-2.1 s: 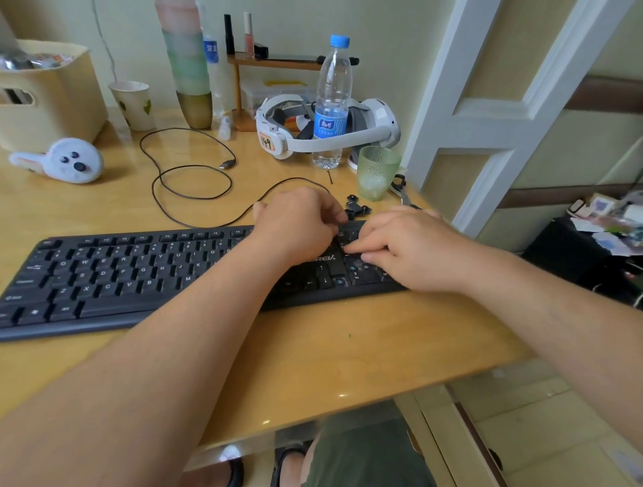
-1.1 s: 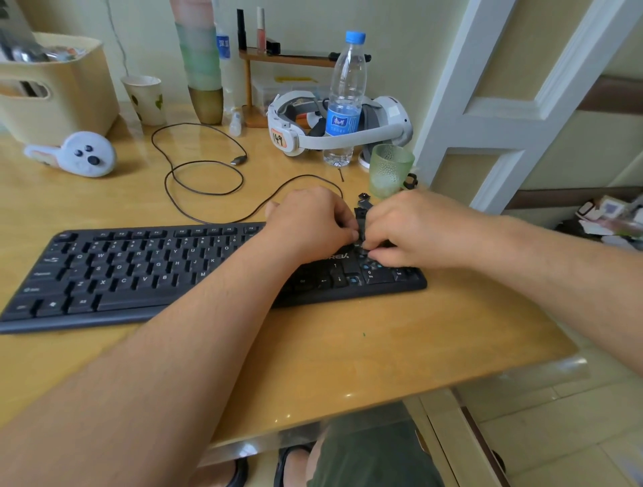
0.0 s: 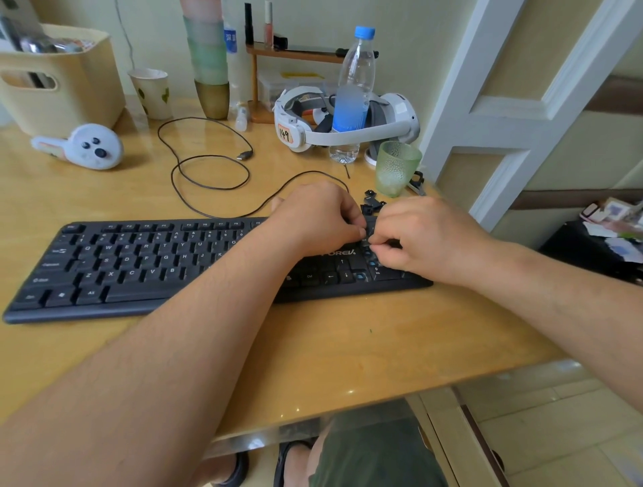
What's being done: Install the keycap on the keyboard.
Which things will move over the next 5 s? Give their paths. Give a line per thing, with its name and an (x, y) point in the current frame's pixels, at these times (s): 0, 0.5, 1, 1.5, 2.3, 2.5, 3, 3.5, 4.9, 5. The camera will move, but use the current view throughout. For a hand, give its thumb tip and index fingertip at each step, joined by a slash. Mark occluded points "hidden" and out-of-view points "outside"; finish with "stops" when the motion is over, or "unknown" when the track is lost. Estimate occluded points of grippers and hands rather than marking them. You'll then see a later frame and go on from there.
small black keycap: hidden hidden hidden hidden hidden hidden hidden (359, 195) (365, 178) (363, 183)
left hand: (363, 224)/(362, 230) (362, 240)/(364, 233) (366, 242)/(363, 239) (351, 221)/(360, 225) (360, 220)/(361, 214) (340, 205)/(355, 209) (355, 211)/(360, 214) (347, 207)/(354, 200) (356, 170)/(365, 173) (355, 176)/(363, 182)
right hand: (379, 245)/(386, 250) (374, 252)/(378, 259) (367, 247)/(370, 251) (392, 235)/(369, 239) (383, 213)/(368, 215) (410, 242)/(358, 249) (382, 207)/(354, 201) (361, 196)/(349, 192) (372, 178)/(361, 164) (368, 188)/(358, 167)

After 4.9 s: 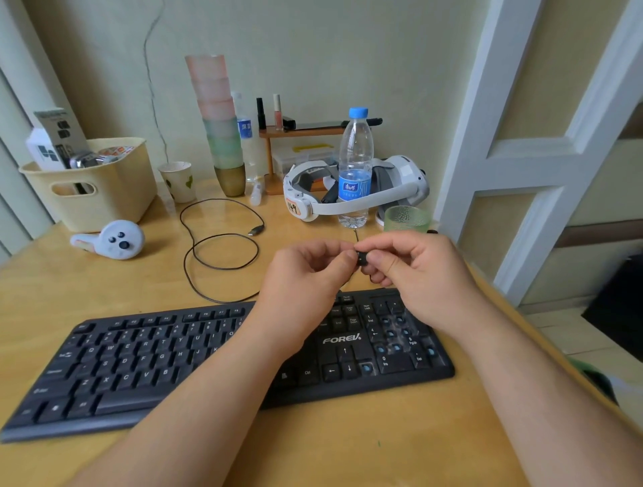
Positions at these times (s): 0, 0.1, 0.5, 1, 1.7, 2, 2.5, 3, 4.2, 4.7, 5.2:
small black keycap: (362, 258) (361, 263) (388, 268) (407, 325) (407, 330) (407, 332) (408, 328) hidden hidden hidden hidden
left hand: (351, 251)/(360, 253) (352, 256)/(360, 262) (379, 270)/(388, 272) (353, 305)/(394, 299) (370, 319)/(411, 319) (367, 316)/(409, 318) (364, 308)/(399, 310) (349, 293)/(378, 291) (343, 281)/(360, 269) (363, 264)/(350, 248) (350, 257)/(354, 236)
right hand: (370, 256)/(355, 245) (367, 267)/(354, 248) (387, 278)/(384, 268) (407, 330)/(401, 322) (410, 329)/(408, 325) (407, 332)/(408, 325) (408, 325)/(410, 318) (405, 334)/(414, 317) (370, 279)/(367, 281) (359, 246)/(356, 244) (355, 261)/(349, 235)

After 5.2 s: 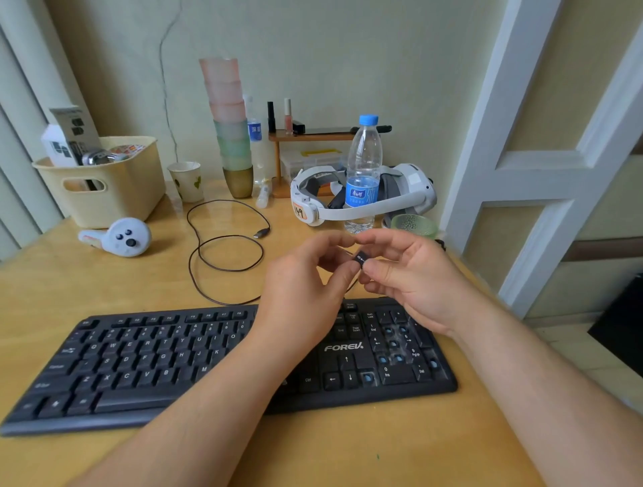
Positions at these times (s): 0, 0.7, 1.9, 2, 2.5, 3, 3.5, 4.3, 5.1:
small black keycap: (362, 259) (360, 268) (368, 269) (365, 271) (357, 267) (360, 264) (362, 264) (366, 268) (369, 271)
left hand: (355, 264)/(360, 244) (356, 254)/(355, 244) (355, 264)/(357, 243) (354, 263)/(357, 244) (350, 254)/(345, 237) (350, 256)/(348, 236) (362, 277)/(371, 253) (367, 284)/(358, 264) (365, 278)/(361, 261)
right hand: (360, 269)/(355, 242) (358, 269)/(359, 259) (360, 285)/(375, 268) (357, 288)/(370, 269) (358, 278)/(354, 257) (360, 275)/(356, 252) (375, 258)/(363, 248) (371, 274)/(362, 257) (371, 280)/(363, 262)

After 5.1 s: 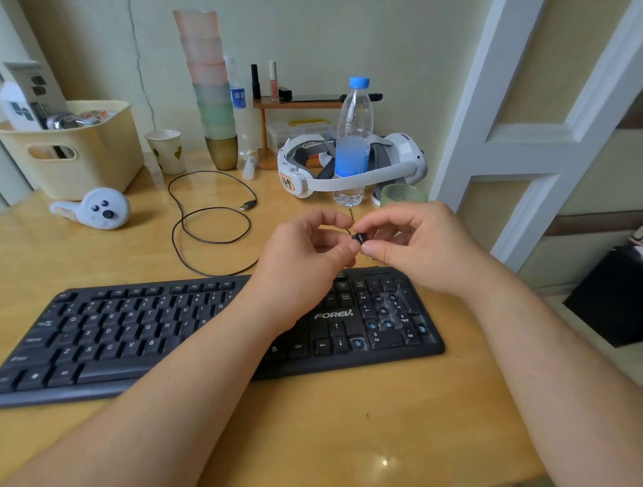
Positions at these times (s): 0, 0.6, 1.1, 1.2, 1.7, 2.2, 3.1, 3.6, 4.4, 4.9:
small black keycap: (360, 239) (377, 277) (386, 268) (384, 269) (380, 272) (383, 268) (381, 280) (379, 274) (374, 261) (379, 273)
left hand: (355, 245)/(351, 228) (367, 270)/(377, 241) (383, 278)/(384, 231) (382, 282)/(384, 232) (381, 295)/(382, 228) (379, 274)/(381, 224) (375, 280)/(383, 231) (373, 270)/(378, 229) (365, 257)/(364, 226) (374, 268)/(372, 240)
right hand: (361, 248)/(353, 229) (378, 285)/(369, 271) (390, 271)/(389, 262) (390, 269)/(387, 260) (382, 283)/(364, 264) (385, 281)/(369, 259) (387, 282)/(372, 272) (377, 287)/(365, 272) (380, 268)/(376, 259) (377, 284)/(377, 280)

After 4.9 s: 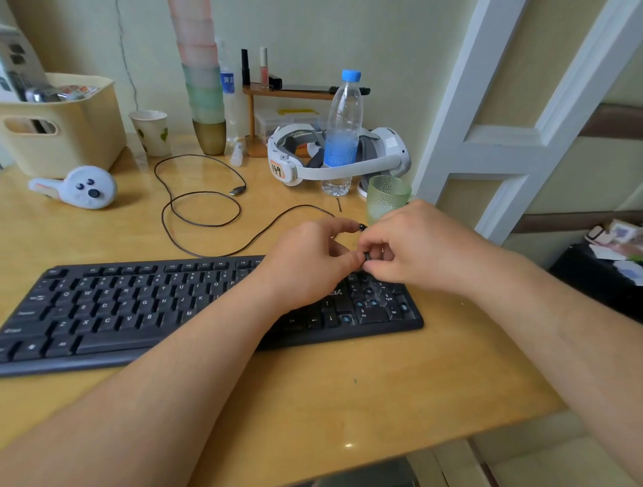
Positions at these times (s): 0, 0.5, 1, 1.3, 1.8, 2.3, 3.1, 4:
small black keycap: (367, 256) (366, 271) (365, 275) hidden hidden hidden hidden hidden
left hand: (363, 251)/(361, 226) (341, 236)/(341, 211) (343, 237)/(343, 213) (344, 237)/(344, 213) (341, 245)/(345, 220) (321, 262)/(367, 259) (322, 256)/(360, 250) (322, 259)/(361, 251)
right hand: (365, 265)/(365, 262) (362, 278)/(362, 271) (364, 276)/(362, 273) (363, 271)/(364, 269) (359, 272)/(368, 258) (365, 267)/(375, 256) (369, 281)/(384, 276) (369, 274)/(369, 272)

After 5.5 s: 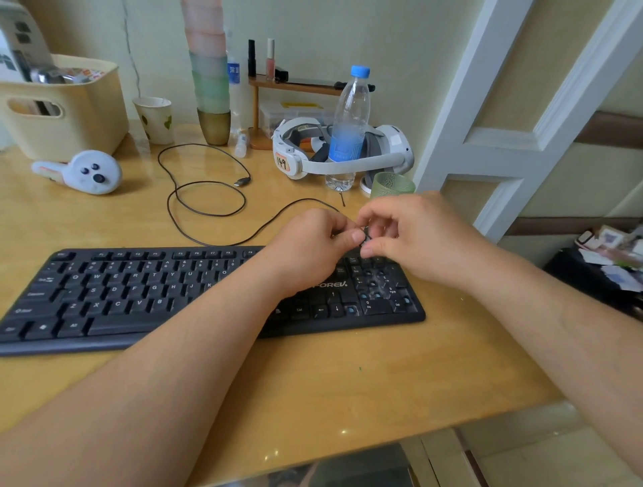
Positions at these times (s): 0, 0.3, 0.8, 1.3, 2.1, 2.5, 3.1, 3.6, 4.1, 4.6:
small black keycap: (366, 235) (366, 240) (379, 261) hidden hidden hidden hidden hidden hidden hidden
left hand: (362, 232)/(356, 251) (363, 230)/(365, 244) (332, 233)/(359, 235) (338, 236)/(362, 237) (344, 240)/(364, 239) (347, 247)/(365, 250) (346, 249)/(378, 247) (333, 242)/(366, 243) (332, 243)/(365, 243) (333, 250)/(366, 247)
right hand: (359, 253)/(358, 235) (363, 255)/(360, 240) (369, 271)/(375, 261) (364, 276)/(371, 273) (372, 266)/(369, 266) (368, 267)/(370, 259) (366, 268)/(373, 251) (368, 265)/(374, 254) (367, 266)/(359, 266) (363, 273)/(366, 267)

